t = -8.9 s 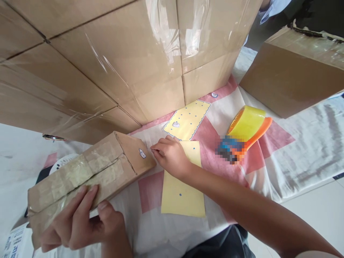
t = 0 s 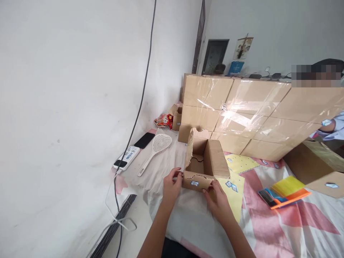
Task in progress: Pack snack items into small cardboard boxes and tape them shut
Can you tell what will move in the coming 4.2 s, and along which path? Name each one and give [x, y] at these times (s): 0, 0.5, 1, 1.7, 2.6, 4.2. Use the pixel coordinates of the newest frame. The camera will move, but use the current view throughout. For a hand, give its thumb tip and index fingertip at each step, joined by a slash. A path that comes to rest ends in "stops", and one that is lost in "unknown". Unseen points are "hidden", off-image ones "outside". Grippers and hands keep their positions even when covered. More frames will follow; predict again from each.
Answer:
small cardboard box: [203, 164] [204, 171] [197, 174] [194, 174] [196, 159] [199, 163]
red snack packet: [165, 121] [167, 119] [169, 116] [229, 139] [220, 152] [220, 152]
right hand: [206, 189]/[206, 186] [206, 195]/[204, 188] [204, 197]/[202, 190] [206, 192]/[205, 180] [212, 187]/[211, 174] [244, 166]/[230, 144]

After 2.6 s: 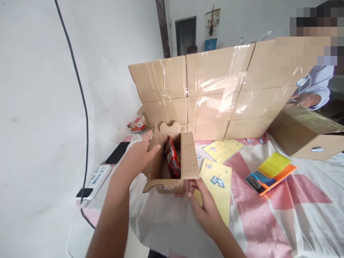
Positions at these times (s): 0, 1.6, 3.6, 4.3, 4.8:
small cardboard box: [171, 161] [172, 166] [160, 157] stops
orange tape dispenser with yellow tape roll: [271, 173] [271, 173] [264, 169] [243, 149] [239, 152]
left hand: [159, 146]/[154, 132] [151, 171]/[129, 154] [162, 166]/[158, 157] [223, 166]/[230, 163] [240, 159]/[245, 138]
right hand: [190, 192]/[188, 175] [214, 162]/[199, 136] [278, 160]/[269, 163] [252, 140]/[241, 137] [241, 150]/[232, 144]

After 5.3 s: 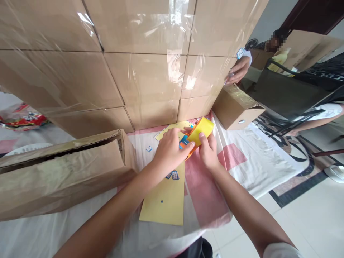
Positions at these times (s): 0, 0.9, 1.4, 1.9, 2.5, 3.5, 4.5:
orange tape dispenser with yellow tape roll: [197, 135] [201, 133] [203, 133] [205, 134] [209, 133] [210, 133] [214, 132]
strip of clear tape: hidden hidden hidden hidden [197, 155] [190, 152] [196, 153]
left hand: [192, 142]/[185, 134] [185, 142]/[176, 151] [188, 145]/[182, 153] [194, 150]/[187, 159] [195, 156]/[186, 166] [190, 156]/[180, 166] [194, 160]/[185, 170]
right hand: [201, 131]/[192, 128] [205, 130]/[195, 127] [212, 127]/[200, 123] [220, 123]/[210, 118] [216, 124]/[211, 118] [216, 124]/[211, 118] [237, 120]/[222, 117]

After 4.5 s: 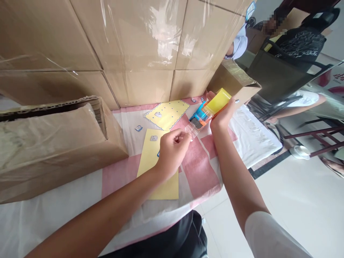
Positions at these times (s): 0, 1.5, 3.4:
orange tape dispenser with yellow tape roll: [211, 108] hidden [228, 110]
strip of clear tape: [191, 131] [179, 111] hidden
left hand: [190, 137]/[181, 146] [171, 116]/[163, 128] [180, 129]/[172, 137]

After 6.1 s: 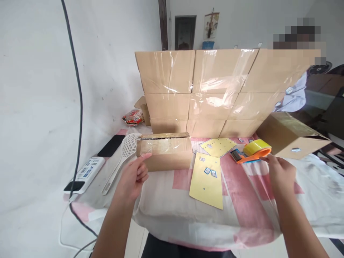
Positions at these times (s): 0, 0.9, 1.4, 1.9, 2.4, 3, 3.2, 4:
small cardboard box: [164, 151] [165, 151] [165, 152] [167, 149] [163, 149] [161, 147] [162, 146] [160, 145]
strip of clear tape: [156, 149] [150, 151] [148, 148] [153, 142] hidden hidden hidden hidden
small blue-edged white sticker: [214, 173] [214, 173] [214, 173] [214, 173] [214, 173] [214, 173] [213, 173] [189, 148]
left hand: [150, 155]/[151, 154] [149, 155]/[152, 167] [159, 162]/[150, 150] [154, 166]/[139, 155] [153, 165]/[137, 154] [155, 164]/[140, 154] [154, 165]/[140, 153] [143, 161]/[142, 153]

